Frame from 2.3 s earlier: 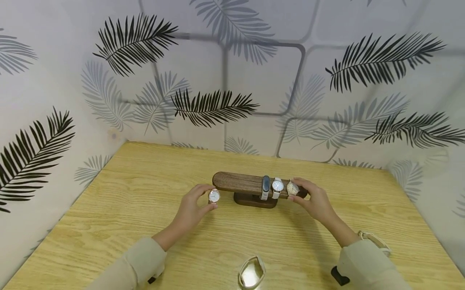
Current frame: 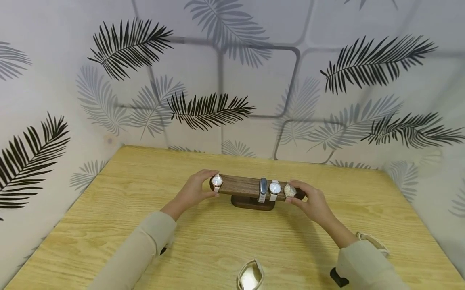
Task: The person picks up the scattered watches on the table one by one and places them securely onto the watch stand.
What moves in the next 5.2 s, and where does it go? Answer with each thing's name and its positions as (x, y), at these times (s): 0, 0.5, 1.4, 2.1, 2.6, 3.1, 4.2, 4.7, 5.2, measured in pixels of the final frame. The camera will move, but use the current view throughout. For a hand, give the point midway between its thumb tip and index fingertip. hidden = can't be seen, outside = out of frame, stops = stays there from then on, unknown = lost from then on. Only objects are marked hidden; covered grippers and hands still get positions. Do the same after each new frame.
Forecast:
small rose-gold watch with white strap: (217, 181) (217, 182) (250, 186) stops
cream watch with round dial: (249, 275) (249, 275) (249, 275) (249, 275) (249, 275) (249, 275) (261, 273) (257, 252) (247, 223)
left hand: (221, 180) (223, 181) (252, 186) (253, 186) (254, 186) (248, 193) (258, 266) (258, 248) (250, 218)

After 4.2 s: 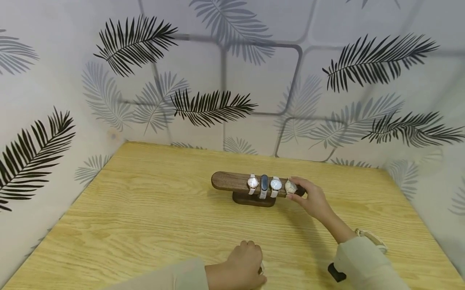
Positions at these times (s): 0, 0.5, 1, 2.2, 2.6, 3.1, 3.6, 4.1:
cream watch with round dial: (262, 267) (257, 247) (248, 219) (220, 199) (209, 191) (202, 180) (209, 178) (212, 179)
left hand: (259, 260) (258, 243) (251, 214) (227, 194) (216, 188) (210, 177) (216, 175) (219, 176)

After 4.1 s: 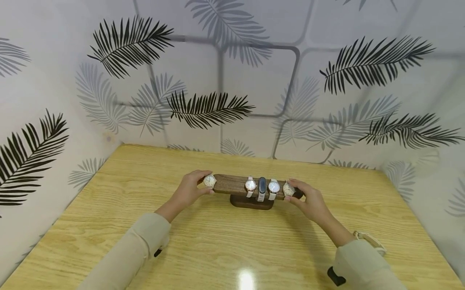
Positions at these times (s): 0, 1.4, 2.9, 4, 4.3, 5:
cream watch with round dial: (209, 181) (213, 181) (217, 182) (221, 183) (223, 184) (233, 185)
left hand: (216, 179) (219, 180) (220, 180) (225, 181) (227, 182) (236, 183)

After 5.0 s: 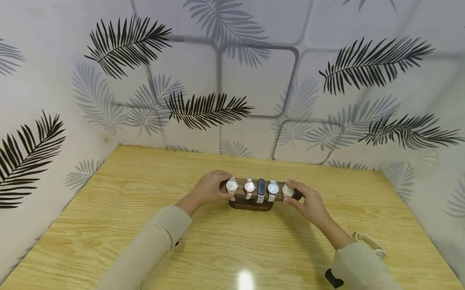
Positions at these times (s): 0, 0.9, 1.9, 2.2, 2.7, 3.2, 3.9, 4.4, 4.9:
cream watch with round dial: (368, 243) (368, 243) (368, 243) (372, 243) (364, 239) (338, 230) (290, 223) (269, 228) (269, 219)
left hand: (235, 184) (234, 183) (229, 182) (229, 182) (229, 183) (228, 183) (249, 202) (267, 221) (265, 216)
right hand: (283, 187) (284, 187) (351, 223) (362, 231) (359, 231) (334, 225) (291, 213) (268, 215) (271, 203)

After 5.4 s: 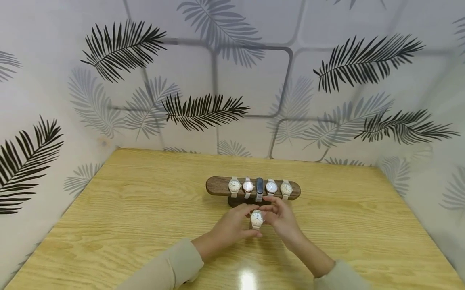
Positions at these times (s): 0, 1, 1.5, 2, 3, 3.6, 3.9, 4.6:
cream watch with round dial: (256, 218) (210, 201) (195, 188) (203, 178) (211, 184) (215, 184) (217, 186) (219, 185)
left hand: (260, 214) (217, 199) (203, 186) (211, 177) (217, 181) (221, 182) stops
right hand: (261, 200) (283, 187) stops

